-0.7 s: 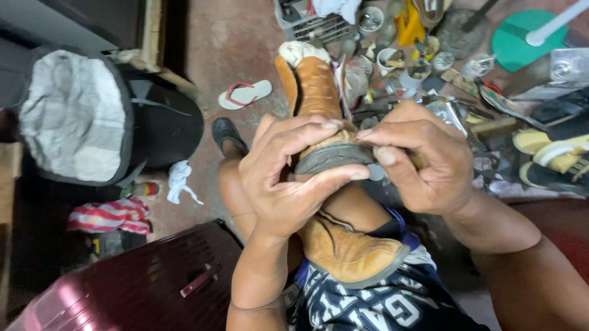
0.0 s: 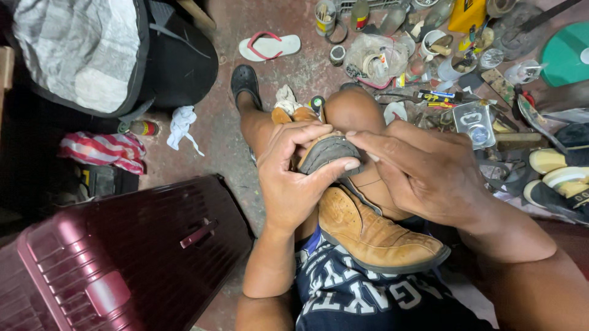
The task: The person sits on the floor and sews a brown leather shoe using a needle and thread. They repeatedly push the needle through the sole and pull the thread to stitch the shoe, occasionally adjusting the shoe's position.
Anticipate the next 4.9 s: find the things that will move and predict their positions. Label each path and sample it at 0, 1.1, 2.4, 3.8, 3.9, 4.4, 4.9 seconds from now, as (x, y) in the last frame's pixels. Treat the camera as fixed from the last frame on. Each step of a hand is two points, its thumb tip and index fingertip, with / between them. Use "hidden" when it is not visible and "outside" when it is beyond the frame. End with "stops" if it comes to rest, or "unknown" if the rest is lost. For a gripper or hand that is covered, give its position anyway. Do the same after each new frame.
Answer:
brown leather shoe stuffed with cloth: (318, 143) (319, 141) (318, 142) (305, 141) (305, 136) (305, 126) (309, 138)
wooden-handled stitching awl: hidden hidden hidden (369, 167) (368, 168) (378, 174) (388, 196)
left hand: (353, 165)/(325, 132) (350, 158)/(323, 128) (351, 159)/(322, 129) (334, 184)/(305, 156) (334, 187)/(306, 159) (347, 195)/(319, 177) (346, 193)/(339, 181)
right hand: (377, 157)/(353, 134) (389, 171)/(347, 140) (380, 152)/(346, 136) (341, 177)/(335, 150) (340, 181)/(331, 156) (351, 182)/(340, 167) (364, 197)/(361, 188)

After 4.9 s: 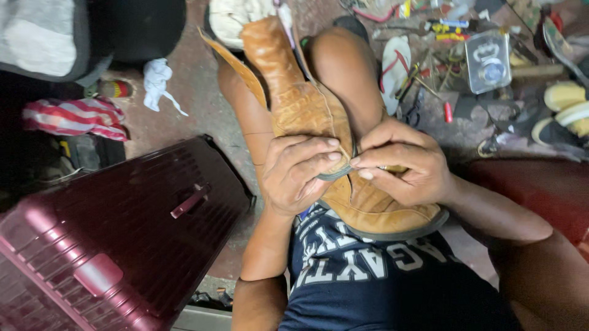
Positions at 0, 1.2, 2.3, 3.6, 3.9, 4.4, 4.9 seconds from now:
brown leather shoe stuffed with cloth: (296, 103) (296, 101) (290, 101) (290, 75) (302, 54) outside (302, 5)
wooden-handled stitching awl: (391, 168) (389, 162) (385, 150) (449, 96) (417, 146) (413, 142) (411, 138)
left hand: (342, 167)/(333, 156) (375, 163)/(364, 155) (381, 137)/(368, 106) (368, 113)/(353, 72) (376, 98)/(357, 62) (382, 20)/outside (317, 11)/outside
right hand: (363, 170)/(360, 160) (382, 168)/(388, 137) (359, 160)/(379, 112) (461, 76)/(449, 70) (419, 125)/(415, 122) (423, 88)/(412, 83) (423, 104)/(436, 89)

